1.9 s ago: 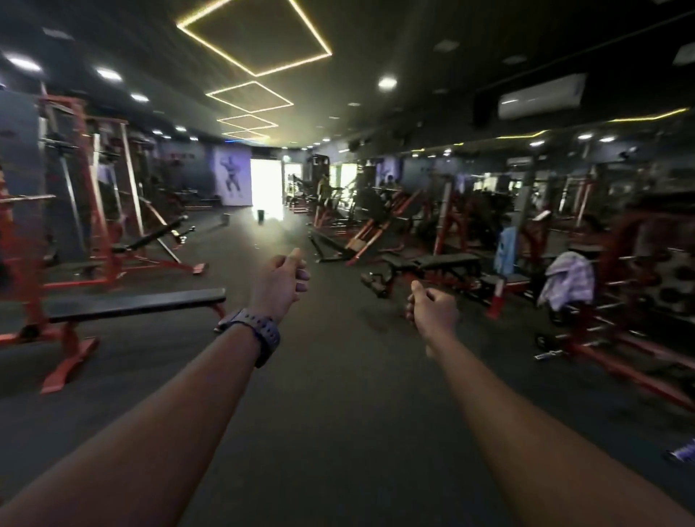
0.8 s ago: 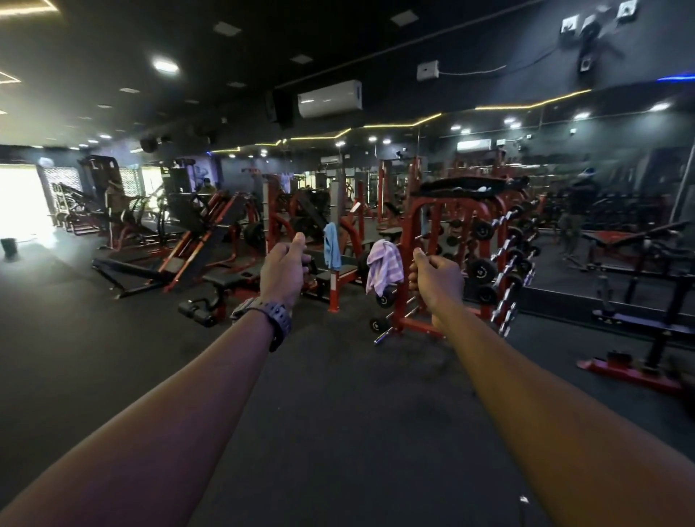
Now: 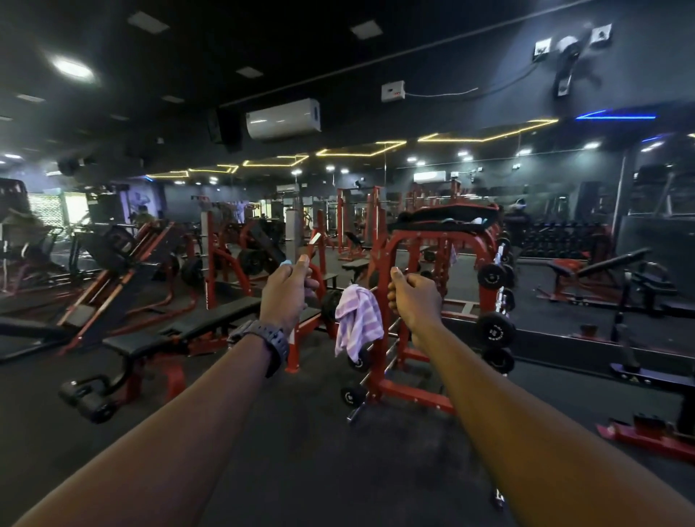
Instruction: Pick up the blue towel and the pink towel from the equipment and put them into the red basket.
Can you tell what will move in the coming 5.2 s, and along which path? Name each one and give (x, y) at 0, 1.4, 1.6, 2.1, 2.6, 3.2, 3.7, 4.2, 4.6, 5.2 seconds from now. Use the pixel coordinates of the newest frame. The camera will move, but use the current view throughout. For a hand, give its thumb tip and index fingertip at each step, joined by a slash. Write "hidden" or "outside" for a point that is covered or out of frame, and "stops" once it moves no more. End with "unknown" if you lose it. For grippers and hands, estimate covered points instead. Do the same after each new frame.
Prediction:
pink striped towel: (357, 319) (357, 319) (357, 319) (353, 319) (348, 290) (304, 270) (304, 280) (302, 279) (301, 276) (318, 249)
blue towel: (286, 264) (286, 264) (286, 264) (286, 264) (286, 264) (286, 264) (286, 264) (286, 279) (283, 274) (296, 243)
left hand: (303, 256)/(312, 274) (324, 252)/(325, 258) (328, 253)/(329, 259) (340, 260)/(341, 265) (326, 245)/(327, 249) (282, 236)/(283, 241) (283, 246)/(283, 250) (291, 258)/(287, 258) (291, 255)/(289, 254) (304, 218)/(304, 218)
right hand: (393, 269)/(385, 289) (350, 263)/(347, 270) (350, 266)/(348, 273) (344, 284)/(355, 283) (339, 255)/(342, 258) (301, 241)/(305, 245) (297, 252)/(301, 254) (297, 253)/(301, 254) (297, 249)/(301, 251) (310, 218)/(314, 221)

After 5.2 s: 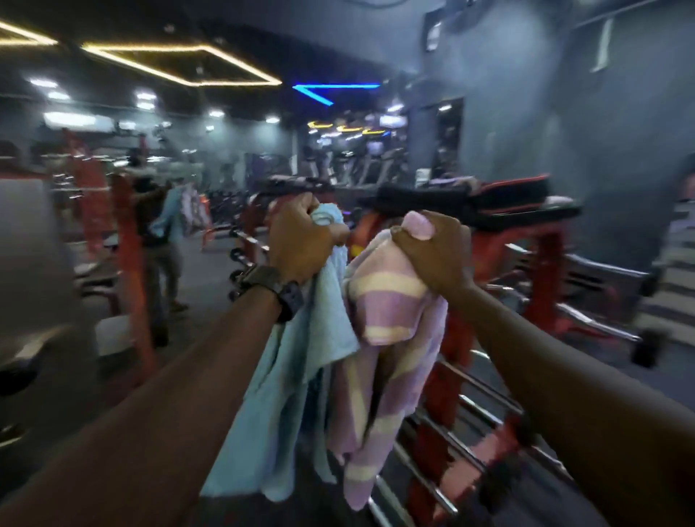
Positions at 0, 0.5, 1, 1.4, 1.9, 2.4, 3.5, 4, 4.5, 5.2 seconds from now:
pink striped towel: (389, 348) outside hidden hidden hidden hidden hidden hidden hidden hidden
blue towel: (293, 369) outside outside hidden hidden hidden hidden hidden hidden hidden
left hand: (358, 230)/(334, 227) outside unknown
right hand: (410, 224)/(426, 238) outside unknown

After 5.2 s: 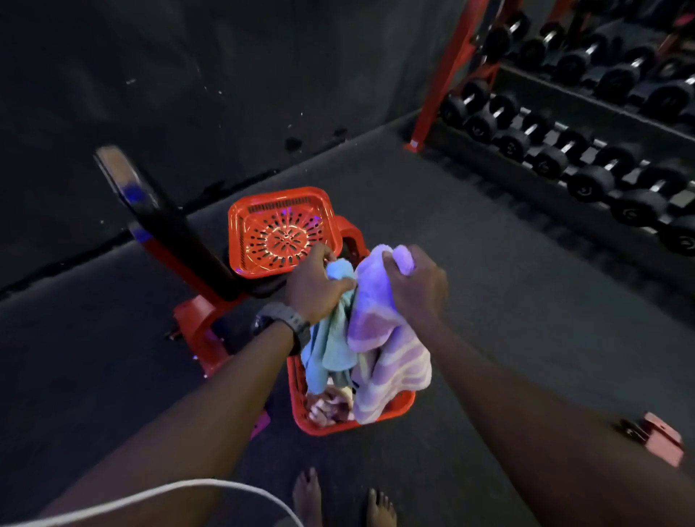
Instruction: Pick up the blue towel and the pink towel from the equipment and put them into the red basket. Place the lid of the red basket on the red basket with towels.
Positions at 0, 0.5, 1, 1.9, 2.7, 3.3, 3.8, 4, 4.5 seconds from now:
pink striped towel: (386, 337) (352, 361) (353, 381) (363, 375) (363, 375) hidden hidden hidden hidden
blue towel: (329, 337) (333, 352) (313, 367) (318, 369) (318, 369) hidden hidden hidden hidden
red perforated basket lid: (285, 233) (285, 233) (285, 233) (286, 232) (326, 231) (369, 335) (348, 348) (347, 353) (347, 354)
left hand: (353, 287)/(335, 269) (347, 361)/(342, 341) (354, 394)/(348, 358) (296, 270)/(301, 260) (317, 229)/(306, 240) (288, 315)/(307, 321) (315, 338)/(292, 333) (318, 340)/(301, 338) (316, 342)/(286, 346)
right hand: (387, 254)/(398, 270) (351, 345)/(358, 334) (351, 367)/(359, 350) (326, 263)/(323, 261) (351, 206)/(363, 179) (435, 300)/(431, 312) (381, 325)/(394, 327) (378, 328)/(388, 334) (379, 331)/(392, 334)

